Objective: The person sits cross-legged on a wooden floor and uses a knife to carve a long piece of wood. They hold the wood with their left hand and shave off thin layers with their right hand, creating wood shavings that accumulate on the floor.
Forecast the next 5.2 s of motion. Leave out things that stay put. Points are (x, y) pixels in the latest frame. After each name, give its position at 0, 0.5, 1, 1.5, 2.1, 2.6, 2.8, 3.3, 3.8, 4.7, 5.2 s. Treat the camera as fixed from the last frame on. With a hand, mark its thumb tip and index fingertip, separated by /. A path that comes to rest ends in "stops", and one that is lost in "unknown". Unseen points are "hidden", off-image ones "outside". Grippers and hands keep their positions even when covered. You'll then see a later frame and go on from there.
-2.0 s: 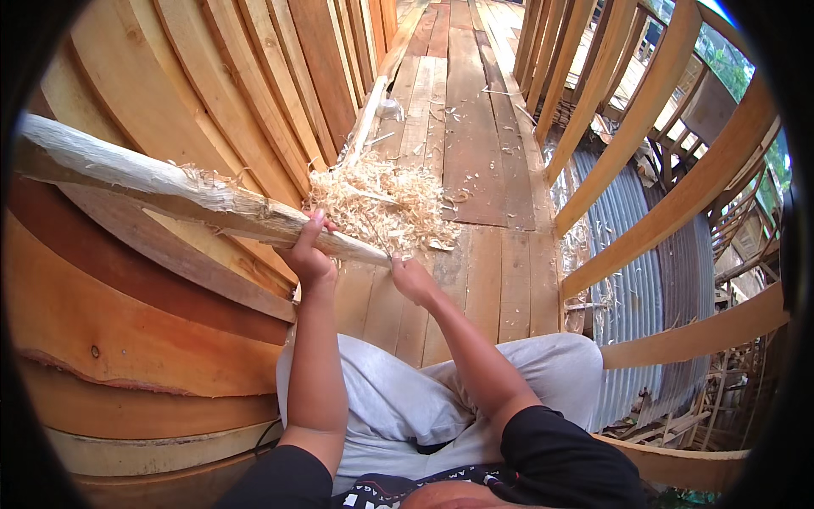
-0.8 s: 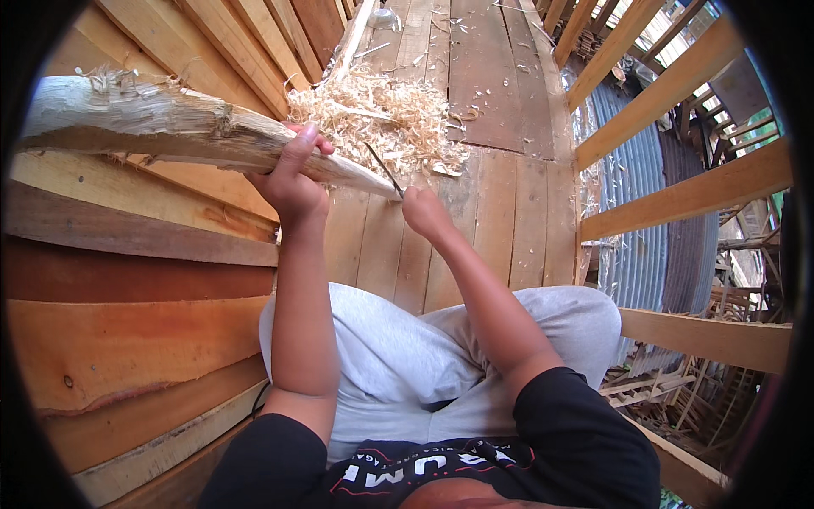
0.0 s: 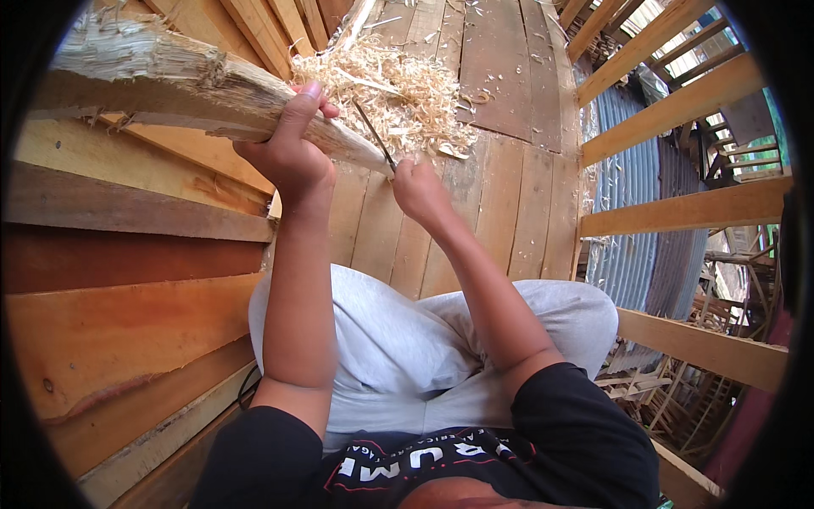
long tapered piece of wood: (229, 97) (218, 104) (219, 103) (213, 102) (193, 130) (181, 144) (167, 146) (178, 139) (200, 129) (207, 129) (198, 130)
carving knife: (380, 145) (403, 167) (405, 167) (385, 166) (442, 143) (430, 150) (450, 189) (444, 140) (399, 141) (403, 147) (438, 129)
left hand: (311, 86)/(290, 83) (278, 89)/(262, 88) (277, 86)/(265, 87) (273, 88)/(258, 88) (240, 110)/(237, 107) (219, 122)/(218, 117) (207, 125)/(207, 120) (225, 109)/(217, 105) (256, 98)/(246, 98) (259, 102)/(255, 98) (254, 107)/(247, 101)
right hand: (410, 163)/(410, 185) (406, 169)/(408, 194) (413, 175)/(417, 207) (396, 176)/(405, 202) (446, 146)/(451, 153) (443, 166)/(445, 165) (477, 194)/(473, 186) (457, 154)/(454, 161) (413, 157)/(411, 181) (409, 151)/(427, 181) (445, 133)/(450, 165)

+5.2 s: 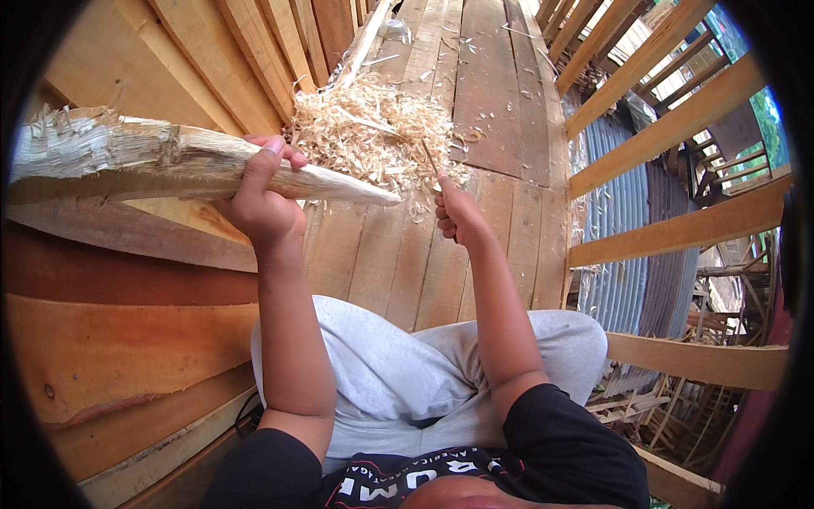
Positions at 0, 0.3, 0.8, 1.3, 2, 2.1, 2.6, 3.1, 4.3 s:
long tapered piece of wood: (214, 163) (212, 164) (212, 165) (217, 164) (208, 172) (207, 172) (200, 159) (206, 98) (222, 91)
carving knife: (434, 168) (439, 170) (396, 184) (405, 190) (466, 162) (445, 158) (423, 166) (417, 179) (380, 204)
left hand: (267, 146)/(261, 139) (268, 146)/(263, 140) (269, 147)/(263, 144) (281, 149)/(267, 144) (261, 152)/(249, 150) (261, 156)/(251, 151) (257, 126)/(243, 125) (274, 127)/(260, 85) (334, 140)/(290, 119)
right hand: (440, 172)/(445, 203) (431, 179)/(440, 203) (405, 198)/(408, 218) (408, 195)/(421, 220) (469, 166)/(473, 193) (450, 172)/(460, 200) (430, 182)/(436, 194) (425, 196)/(428, 203) (391, 219)/(394, 218)

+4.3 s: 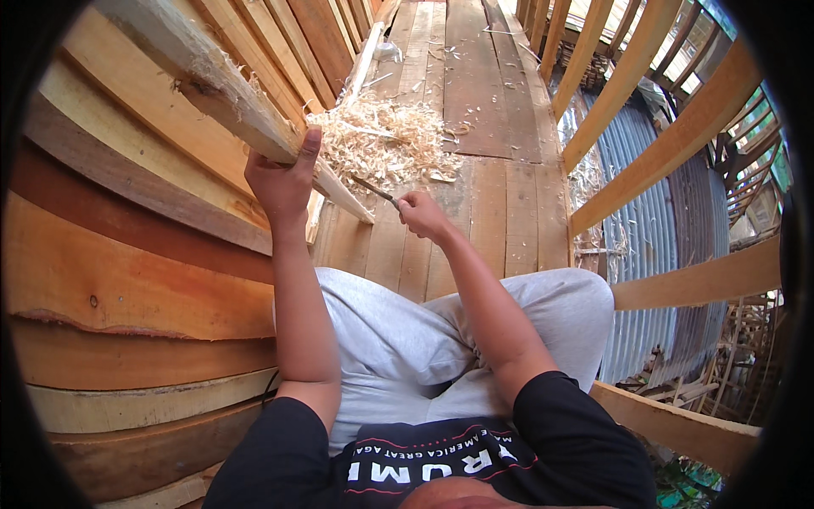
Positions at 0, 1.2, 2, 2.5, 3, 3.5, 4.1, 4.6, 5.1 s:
long tapered piece of wood: (244, 108) (221, 158) (225, 155) (237, 144) stops
carving knife: (384, 195) (393, 210) (355, 186) (390, 193) (388, 196) (385, 195) (367, 190) (368, 186) (389, 192)
left hand: (317, 130)/(291, 123) (240, 154)/(256, 151) (233, 158)/(264, 151) (239, 148)/(277, 143) (233, 157)/(274, 143) (235, 160)/(274, 144) (241, 158)/(277, 146) (239, 159)/(275, 150) (247, 153)/(277, 144)
right hand: (395, 206)/(398, 206) (394, 214)/(398, 222) (385, 198)/(388, 219) (403, 202)/(405, 220) (405, 205)/(408, 228) (400, 206)/(404, 223) (391, 198)/(398, 217) (392, 200)/(398, 216) (402, 204)/(406, 218)

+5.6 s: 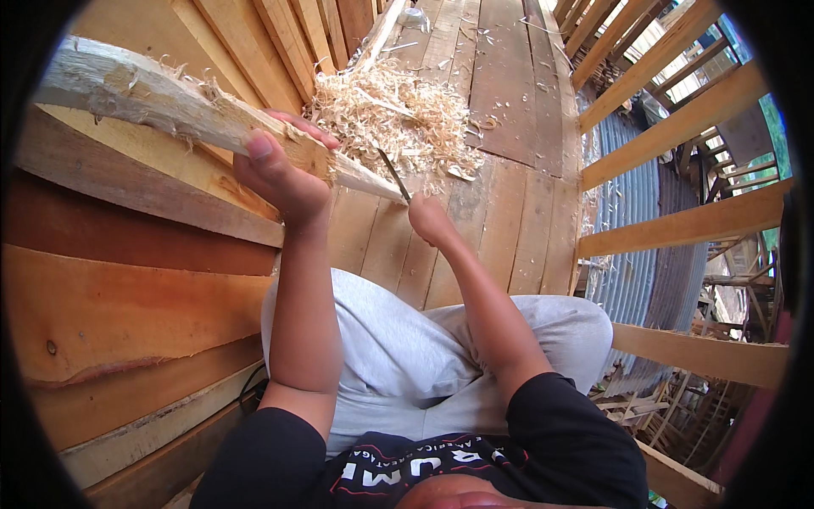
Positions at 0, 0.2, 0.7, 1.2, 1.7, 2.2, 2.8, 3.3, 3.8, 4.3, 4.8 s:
long tapered piece of wood: (229, 122) (234, 121) (216, 136) (195, 132) (190, 107) (201, 133) (203, 144) (205, 142) (206, 145) (223, 137) (246, 131)
carving knife: (398, 182) (397, 189) (378, 183) (379, 184) (417, 206) (398, 183) (390, 191) (380, 182) (368, 180) (401, 186) (400, 185)
left hand: (247, 140)/(290, 122) (247, 141)/(295, 124) (220, 149)/(268, 126) (239, 148)/(270, 134) (283, 131)/(296, 136) (294, 134)/(278, 140) (291, 132)/(275, 137) (287, 130)/(274, 135) (287, 132)/(273, 138) (294, 125)/(280, 130) (322, 122)/(302, 126)
right hand: (413, 196)/(414, 217) (412, 201)/(416, 210) (404, 196)/(405, 213) (392, 199)/(398, 218) (424, 219)/(429, 234) (405, 206)/(411, 226) (401, 206)/(409, 230) (395, 201)/(404, 227) (391, 199)/(398, 221) (406, 201)/(410, 226) (407, 204)/(418, 226)

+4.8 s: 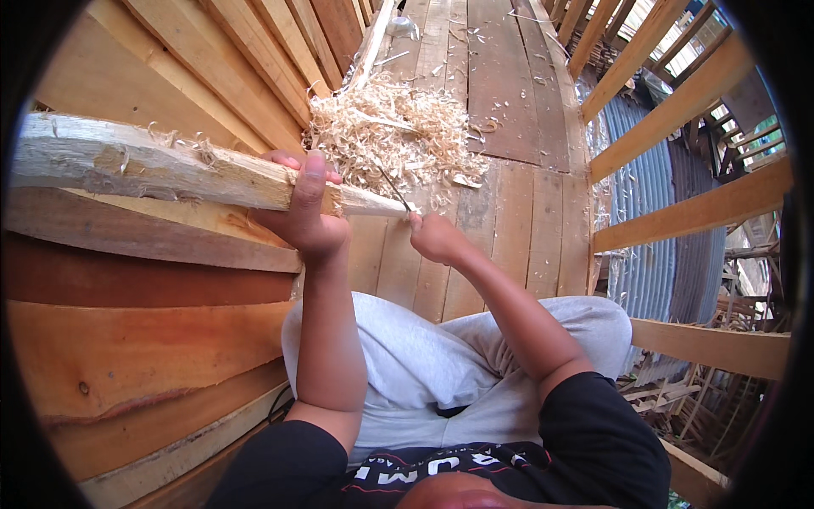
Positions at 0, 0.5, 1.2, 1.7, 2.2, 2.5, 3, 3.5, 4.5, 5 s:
long tapered piece of wood: (235, 178) (248, 152) (227, 177) (221, 180) (213, 188) (214, 190) (215, 198) (214, 198) (222, 189) (224, 191)
carving knife: (402, 199) (404, 198) (412, 218) (419, 208) (412, 204) (407, 194) (413, 201) (410, 194) (412, 203) (416, 209)
left hand: (305, 159)/(288, 165) (355, 166)/(327, 159) (299, 163)/(275, 161) (277, 158)/(269, 165) (261, 161)/(261, 167) (261, 163)/(262, 168) (251, 167)/(260, 175) (252, 168)/(261, 173) (266, 161)/(275, 176) (270, 162)/(269, 172)
right hand: (411, 217)/(425, 237) (417, 220)/(429, 237) (420, 229)/(439, 257) (420, 211)/(431, 230) (425, 215)/(420, 231) (411, 206)/(422, 232) (417, 203)/(440, 226) (423, 203)/(421, 225) (417, 208)/(426, 235) (425, 203)/(437, 233)

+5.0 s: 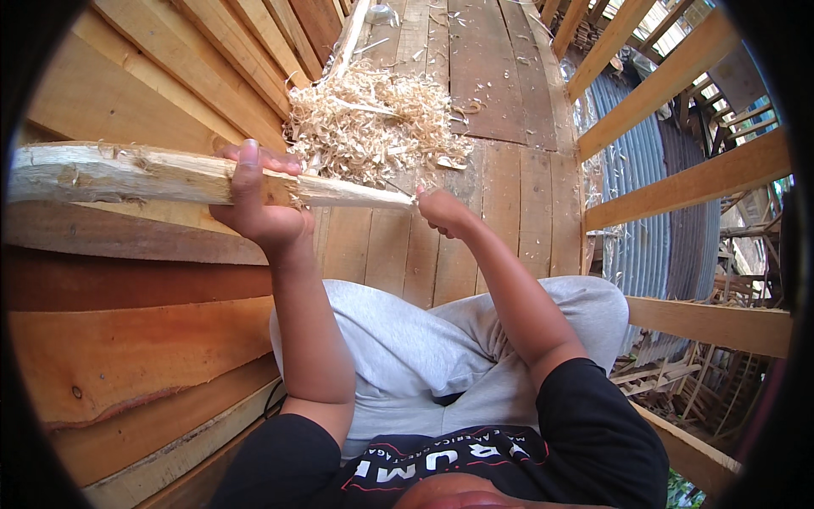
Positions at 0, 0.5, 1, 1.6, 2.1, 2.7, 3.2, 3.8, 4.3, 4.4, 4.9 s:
long tapered piece of wood: (203, 179) (205, 179) (184, 194) (186, 191) (188, 188) (207, 178) (224, 174) (228, 172) (213, 168) (207, 166) (160, 185)
carving knife: (406, 193) (403, 191) (424, 174) (434, 157) (465, 165) (397, 202) (376, 197) (410, 204) (400, 201) (391, 195) (387, 188)
left hand: (248, 148)/(247, 158) (249, 147)/(243, 156) (215, 160)/(231, 168) (215, 162)/(231, 164) (213, 160)/(228, 164) (248, 147)/(242, 155) (272, 147)/(257, 150) (268, 149)/(264, 154) (261, 144)/(252, 150) (259, 142)/(251, 148) (201, 231)/(244, 160)
right hand: (414, 187)/(428, 217) (413, 193)/(428, 215) (433, 175)/(451, 201) (453, 173)/(454, 168) (480, 181)/(478, 174) (400, 210)/(407, 235) (401, 197)/(403, 220) (419, 207)/(424, 220) (413, 205)/(418, 221) (411, 202)/(418, 214) (400, 198)/(419, 233)

